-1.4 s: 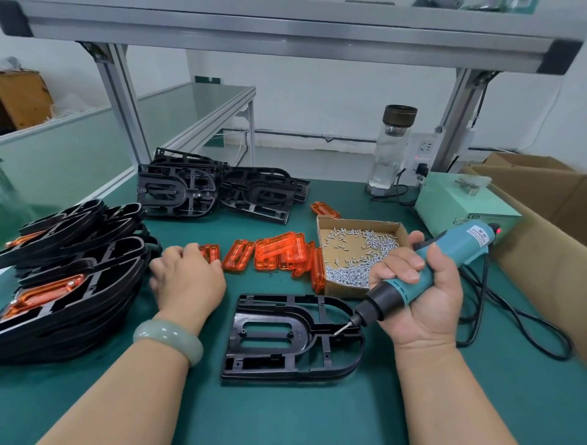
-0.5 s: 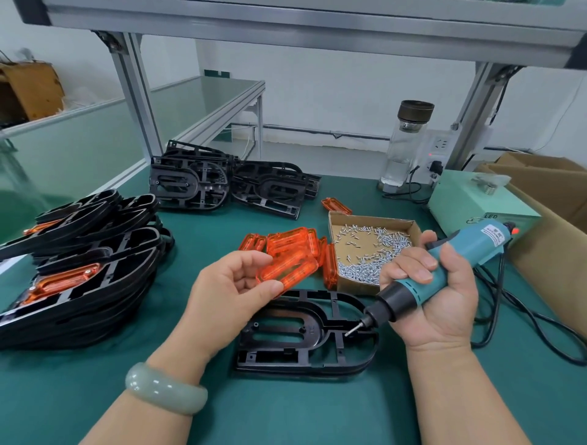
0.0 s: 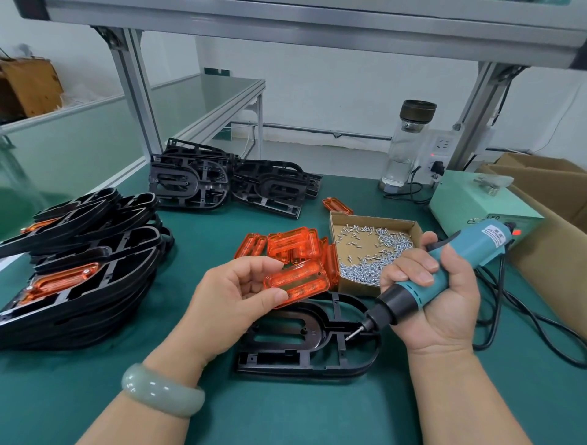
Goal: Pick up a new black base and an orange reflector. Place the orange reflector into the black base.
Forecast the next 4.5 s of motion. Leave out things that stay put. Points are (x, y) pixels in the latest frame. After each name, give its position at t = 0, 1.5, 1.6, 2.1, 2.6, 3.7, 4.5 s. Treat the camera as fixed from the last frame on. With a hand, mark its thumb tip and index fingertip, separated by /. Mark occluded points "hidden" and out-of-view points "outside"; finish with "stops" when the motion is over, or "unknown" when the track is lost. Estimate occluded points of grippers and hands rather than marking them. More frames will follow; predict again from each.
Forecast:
orange reflector: (296, 282) (270, 275) (270, 282) (289, 322) (288, 329) stops
left hand: (285, 296)/(285, 268) (258, 271)/(262, 259) (261, 269)/(269, 263) (289, 302)/(294, 302) (292, 310)/(297, 310) (266, 319)/(271, 325) (283, 332)/(287, 327)
right hand: (449, 253)/(430, 236) (445, 252)/(427, 236) (443, 248)/(427, 237) (447, 256)/(426, 237) (441, 254)/(424, 237) (439, 251)/(424, 237) (426, 246)/(420, 240)

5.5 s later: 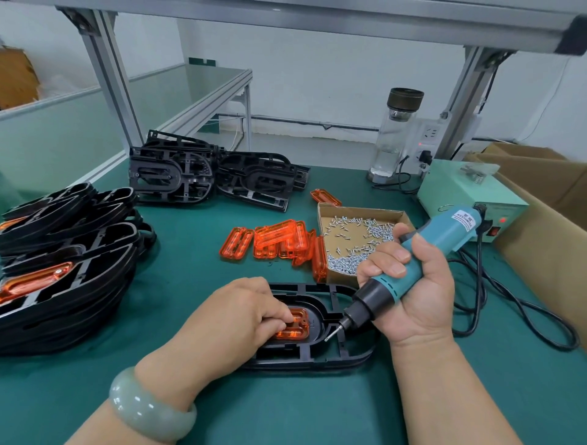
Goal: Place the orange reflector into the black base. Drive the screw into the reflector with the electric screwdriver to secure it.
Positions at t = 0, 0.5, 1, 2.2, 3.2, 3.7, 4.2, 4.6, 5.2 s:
teal electric screwdriver: (415, 262) (413, 260) (409, 259) (413, 258) (419, 265) (413, 265) (418, 264) (420, 265) (436, 248)
orange reflector: (283, 324) (282, 321) (282, 321) (282, 321) (282, 321) (282, 321) (282, 321) (282, 321) (296, 327)
small silver screw: hidden hidden hidden hidden hidden (305, 284) (306, 284) (300, 289) (311, 314)
left hand: (288, 317)/(299, 315) (342, 243)/(356, 228) (344, 249)/(344, 254) (300, 228)/(307, 242) (298, 284)/(301, 273) (302, 286)/(307, 279) (303, 284)/(306, 284) (304, 292)/(304, 271) (304, 315)/(308, 316)
right hand: (407, 234)/(403, 229) (402, 234)/(397, 228) (399, 235)/(392, 227) (405, 233)/(400, 226) (421, 233)/(417, 237) (408, 229)/(407, 241) (406, 230)/(408, 236) (409, 231)/(411, 238) (396, 227)/(408, 230)

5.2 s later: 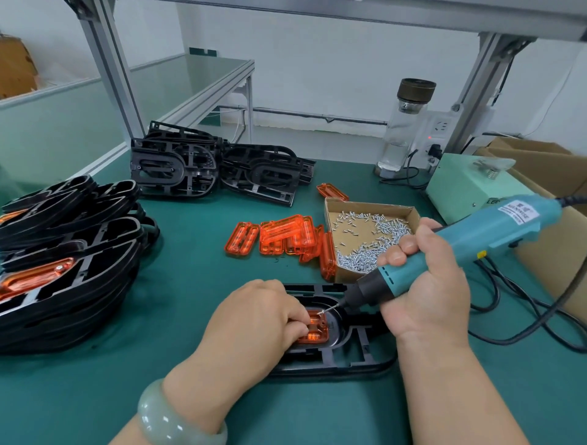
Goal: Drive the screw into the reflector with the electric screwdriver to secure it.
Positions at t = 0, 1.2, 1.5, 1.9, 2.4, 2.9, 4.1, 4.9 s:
teal electric screwdriver: (454, 246) (454, 221) (387, 184) (397, 190) (396, 186) (391, 190) (427, 240) (435, 249)
small silver screw: (321, 313) (326, 325) hidden hidden hidden hidden hidden (323, 323)
left hand: (314, 314)/(317, 314) (313, 314)/(321, 309) (312, 314)/(324, 308) (314, 314)/(326, 302) (313, 315)/(325, 307) (313, 315)/(324, 308) (315, 313)/(323, 306) (348, 218)/(361, 206)
right hand: (411, 224)/(424, 226) (388, 225)/(397, 212) (323, 216)/(329, 197) (333, 218)/(334, 193) (327, 224)/(337, 211) (329, 228)/(333, 215) (412, 215)/(402, 212) (426, 221)/(420, 219)

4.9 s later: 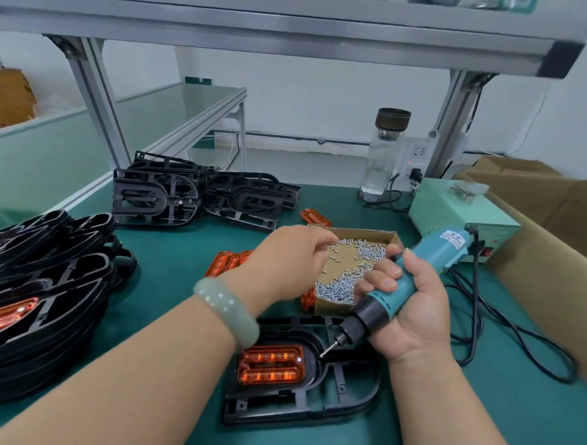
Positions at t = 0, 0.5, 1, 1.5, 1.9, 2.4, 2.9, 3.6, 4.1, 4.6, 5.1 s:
black plastic base: (303, 371) (303, 371) (303, 371) (303, 371) (303, 371) (303, 371) (303, 371) (303, 371) (303, 371) (303, 371) (321, 372)
orange reflector: (271, 364) (271, 364) (271, 364) (271, 364) (271, 364) (271, 364) (271, 364) (271, 364) (271, 364) (271, 364) (293, 366)
small silver screw: (299, 360) (299, 360) (299, 360) (299, 360) (299, 360) (299, 360) (299, 360) (299, 360) (299, 360) (299, 360) (321, 359)
small silver screw: hidden hidden hidden hidden hidden hidden (288, 315) (291, 314) (292, 317) (292, 312) (283, 334)
left hand: (325, 248)/(339, 235) (332, 278)/(341, 284) (355, 264)/(360, 268) (345, 257)/(359, 250) (342, 243)/(353, 252) (263, 296)/(265, 278) (277, 320)/(290, 319) (290, 315)/(294, 312) (285, 320)/(295, 318) (250, 334)/(255, 329) (280, 392)/(278, 353)
right hand: (400, 251)/(394, 249) (393, 249)/(388, 247) (394, 249)/(387, 247) (394, 250)/(387, 248) (393, 249)/(387, 248) (404, 249)/(402, 254) (405, 253)/(400, 259) (396, 248)/(395, 260) (392, 250)/(395, 258) (401, 249)/(406, 261) (386, 251)/(391, 251)

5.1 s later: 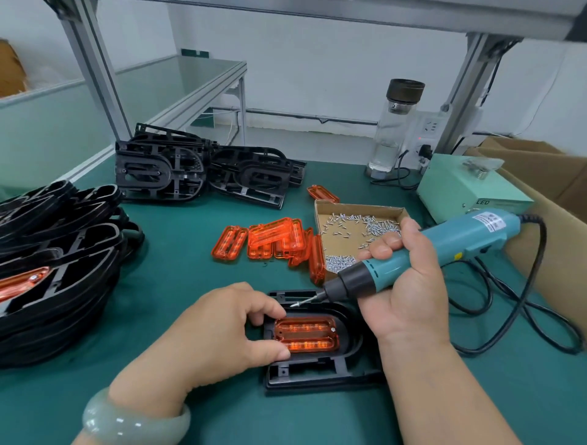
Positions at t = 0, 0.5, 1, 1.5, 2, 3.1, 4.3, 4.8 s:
teal electric screwdriver: (425, 252) (415, 239) (411, 236) (384, 202) (315, 186) (342, 194) (356, 196) (359, 198)
small silver screw: (295, 305) (288, 330) (285, 332) stops
left hand: (293, 358)/(291, 322) (295, 357)/(292, 321) (295, 355)/(291, 322) (297, 354)/(289, 325) (302, 352)/(302, 327) (307, 349)/(300, 328) (300, 349)/(287, 327) (301, 351)/(288, 328)
right hand: (402, 222)/(406, 223) (364, 227)/(374, 218) (354, 231)/(365, 219) (304, 234)/(312, 208) (259, 238)/(254, 206) (279, 239)/(280, 220) (301, 210)/(305, 202) (297, 215)/(301, 205)

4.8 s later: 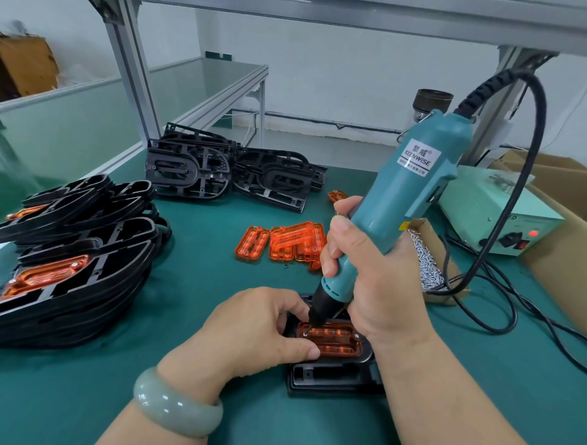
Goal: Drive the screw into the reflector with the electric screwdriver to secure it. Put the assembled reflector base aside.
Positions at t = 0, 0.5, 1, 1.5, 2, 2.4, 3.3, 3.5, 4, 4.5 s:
teal electric screwdriver: (394, 206) (390, 188) (443, 242) (449, 267) (447, 270) (456, 269) (439, 272) (437, 272) stops
black plastic base: (353, 344) (353, 346) (356, 345) (359, 346) (360, 344) (326, 330) (101, 239) (96, 238) (94, 237) hidden
orange reflector: (329, 339) (328, 340) (330, 339) (330, 339) (332, 340) (300, 328) (67, 243) (71, 245) (68, 246) hidden
left hand: (323, 354)/(311, 330) (323, 354)/(312, 326) (323, 344)/(316, 325) (303, 283)/(313, 278) (360, 303)/(362, 277) (319, 279)/(317, 269) (102, 217)/(127, 194) (94, 221)/(114, 211) (86, 202)/(120, 191) (251, 161)/(265, 166)
right hand: (332, 219)/(335, 210) (328, 210)/(334, 201) (418, 222)/(411, 217) (439, 239)/(429, 234) (442, 240)/(433, 235) (467, 244)/(439, 232) (449, 250)/(419, 237) (447, 250)/(417, 237) (445, 251)/(414, 237) (443, 250)/(411, 237)

